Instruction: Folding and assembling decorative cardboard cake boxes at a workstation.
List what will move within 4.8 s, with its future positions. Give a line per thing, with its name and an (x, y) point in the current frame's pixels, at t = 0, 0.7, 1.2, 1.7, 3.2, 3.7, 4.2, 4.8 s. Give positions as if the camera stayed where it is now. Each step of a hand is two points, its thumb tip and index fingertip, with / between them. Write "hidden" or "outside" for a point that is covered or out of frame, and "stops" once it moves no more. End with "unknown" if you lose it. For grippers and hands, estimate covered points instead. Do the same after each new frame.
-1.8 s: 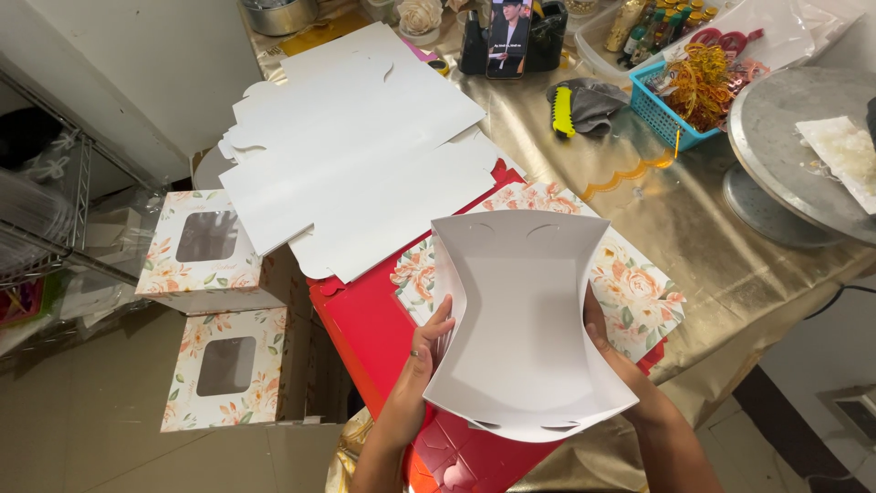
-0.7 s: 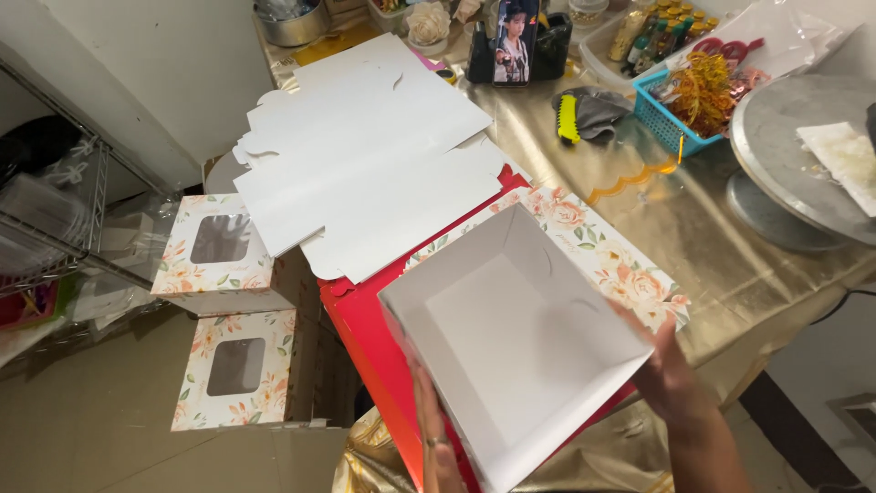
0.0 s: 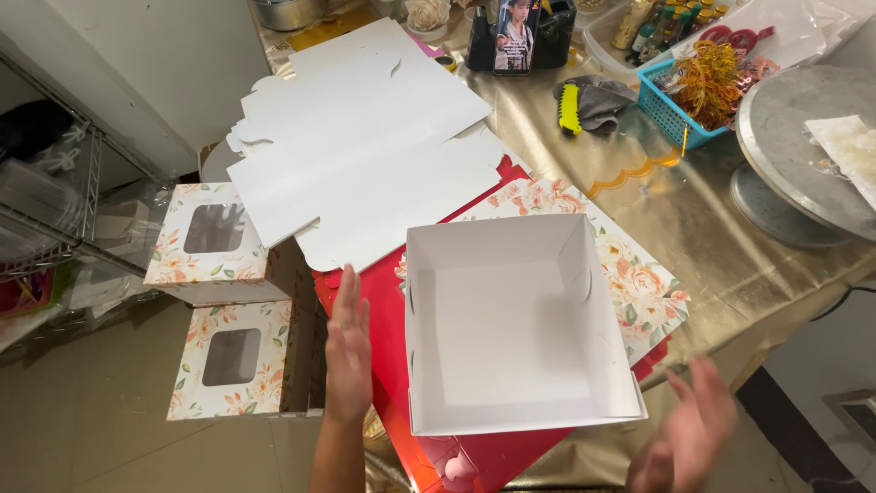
white cardboard box base: (509, 326) (509, 347) (507, 333) (431, 291) (358, 164) stops
floral box lid sheet with window: (616, 281) (616, 281) (616, 281) (616, 281) (522, 287) (502, 313) (504, 326) (743, 265)
left hand: (334, 319)/(351, 270) (374, 278)/(433, 283) (410, 422)/(389, 333) (416, 395)/(387, 364) (535, 442)/(530, 393) (496, 469)/(494, 428) (482, 486)/(478, 443) (447, 451)/(426, 431)
right hand: (665, 432)/(675, 359) (508, 460)/(530, 464) (654, 409)/(624, 402) (635, 383)/(610, 383) unknown

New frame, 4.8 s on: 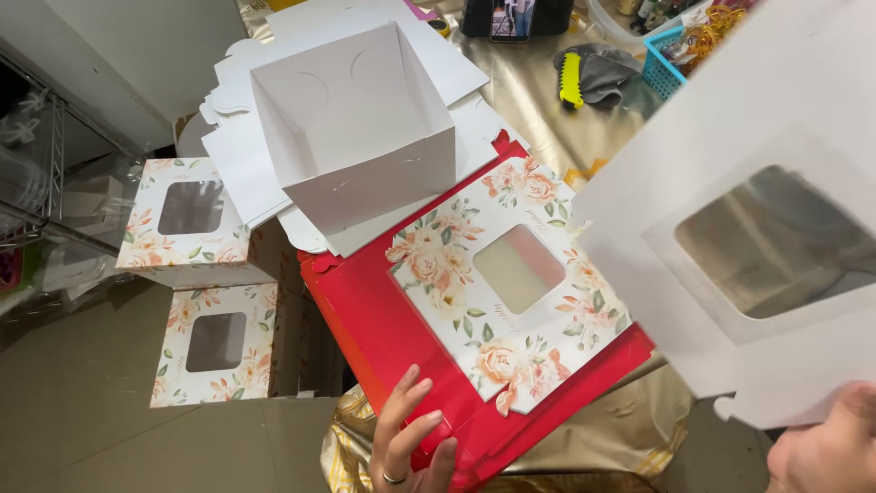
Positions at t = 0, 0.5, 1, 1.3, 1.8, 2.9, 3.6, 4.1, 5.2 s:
floral box lid sheet with window: (773, 244) (660, 266) (525, 304) (509, 310) (523, 303) (519, 303) (524, 304) (717, 220) (473, 369)
floral box lid sheet with window: (766, 249) (653, 271) (524, 304) (509, 310) (514, 313) hidden hidden (524, 315) (539, 259)
left hand: (458, 436)/(436, 416) (448, 411)/(451, 395) (404, 398)/(398, 381) (400, 404)/(389, 381) (417, 406)/(403, 375) (474, 438)/(482, 400) (476, 438)/(483, 405) (479, 425)/(484, 401) (564, 443)/(556, 372)
right hand: (854, 383)/(843, 358) (725, 378)/(727, 348) (635, 385)/(614, 365) (584, 423)/(570, 389) (618, 401)/(599, 372) (598, 408)/(578, 382) (614, 409)/(584, 368) (779, 353)/(785, 349) (579, 372)/(599, 375)

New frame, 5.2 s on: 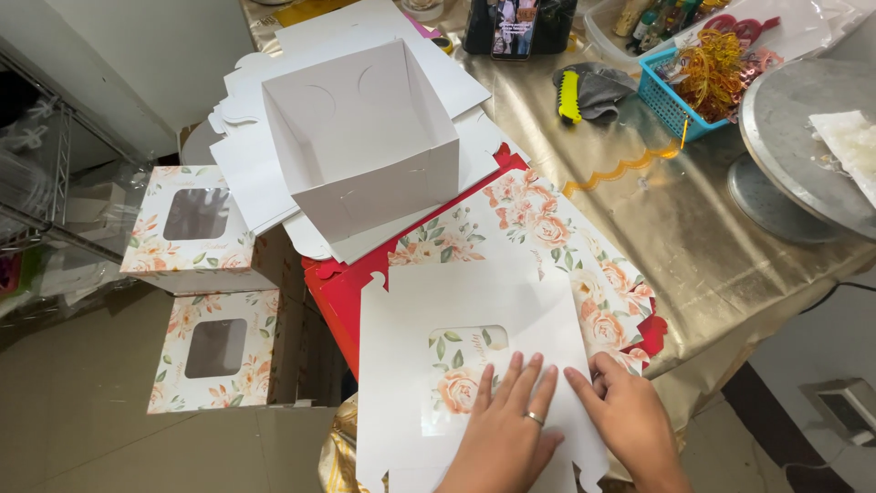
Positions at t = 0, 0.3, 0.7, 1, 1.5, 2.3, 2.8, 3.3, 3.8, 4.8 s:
left hand: (557, 444)/(550, 374) (555, 431)/(542, 369) (557, 430)/(545, 367) (555, 430)/(545, 367) (552, 431)/(542, 367) (523, 409)/(518, 354) (543, 429)/(532, 365) (542, 430)/(539, 371) (562, 442)/(540, 371) (548, 445)/(542, 370)
right hand: (572, 374)/(592, 378) (569, 372)/(588, 360) (572, 361)/(578, 330) (569, 360)/(579, 324) (547, 359)/(557, 326) (536, 371)/(537, 326) (543, 379)/(537, 323) (584, 428)/(591, 441) (559, 446)/(541, 454) (554, 448)/(554, 468)

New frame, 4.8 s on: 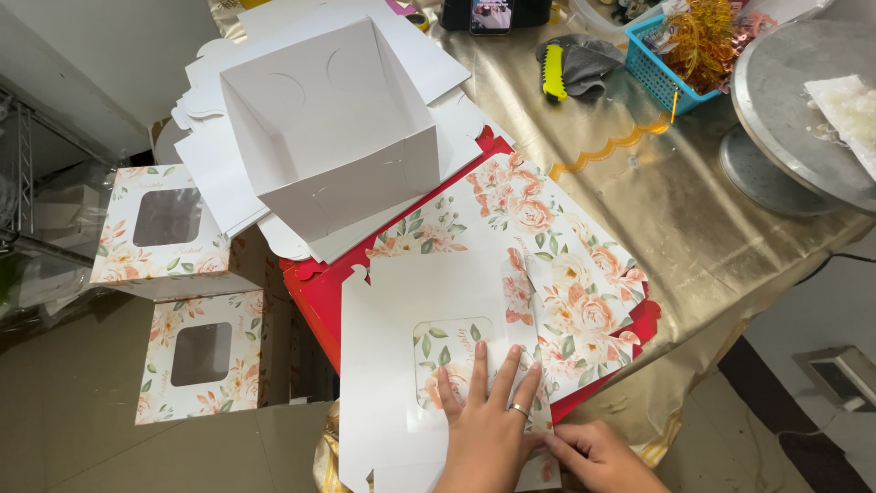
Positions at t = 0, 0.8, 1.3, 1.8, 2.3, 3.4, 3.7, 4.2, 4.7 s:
left hand: (541, 443)/(533, 367) (540, 429)/(518, 353) (541, 393)/(522, 346) (537, 393)/(518, 346) (537, 394)/(519, 349) (538, 390)/(519, 351) (535, 390)/(519, 352) (539, 391)/(525, 351) (546, 442)/(527, 352)
right hand: (548, 443)/(549, 462) (547, 418)/(559, 437) unknown

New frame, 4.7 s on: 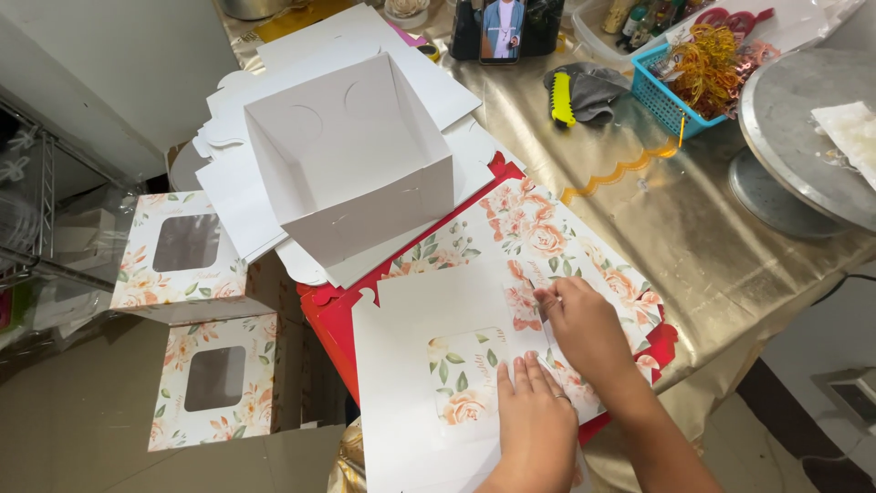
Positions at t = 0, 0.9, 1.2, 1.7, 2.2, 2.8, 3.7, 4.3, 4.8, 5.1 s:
left hand: (559, 459)/(537, 367) (565, 444)/(537, 368) (559, 441)/(536, 346) (553, 454)/(523, 346) (556, 451)/(524, 337) (557, 460)/(536, 351) (565, 462)/(535, 354) stops
right hand: (537, 292)/(547, 307) (526, 294)/(527, 297) (528, 293)/(529, 297) (525, 297)/(525, 302) (523, 323)/(526, 302) (532, 297)/(537, 296) (533, 322)/(530, 296) (536, 311)/(530, 296) (536, 321)/(530, 293) (543, 302)/(536, 289)

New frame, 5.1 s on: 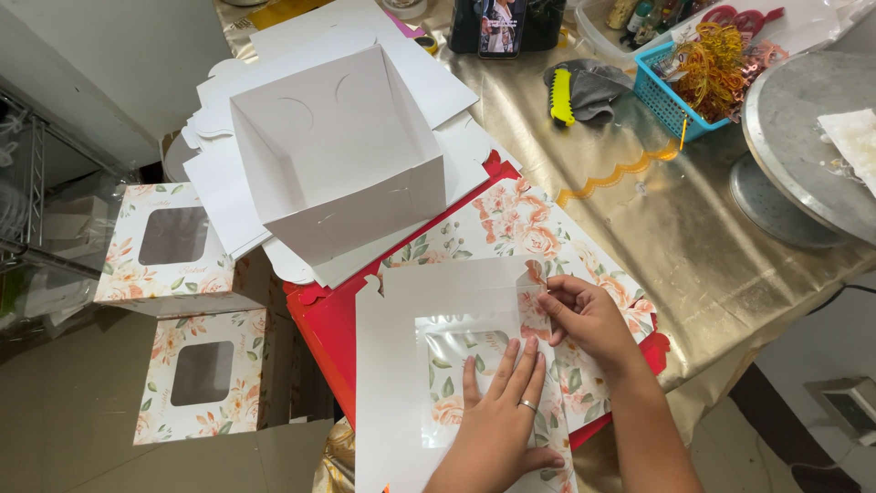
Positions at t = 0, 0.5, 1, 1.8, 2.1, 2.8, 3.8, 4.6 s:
floral box lid sheet with window: (465, 378) (493, 325) (500, 327) (503, 346) (501, 351) (500, 353) (501, 355) (511, 356)
left hand: (560, 468)/(535, 359) (413, 397)/(388, 349) (383, 389)/(373, 360) (409, 388)/(380, 363) (412, 393)/(380, 356) (413, 403)/(385, 344) (472, 387)/(436, 347) (450, 363)/(451, 376)
right hand: (543, 305)/(536, 291) (616, 270)/(644, 243) (607, 340)/(636, 304) (617, 382)/(575, 339) (615, 386)/(570, 342) (611, 385)/(570, 345) (594, 373)/(588, 326) outside/(436, 460)

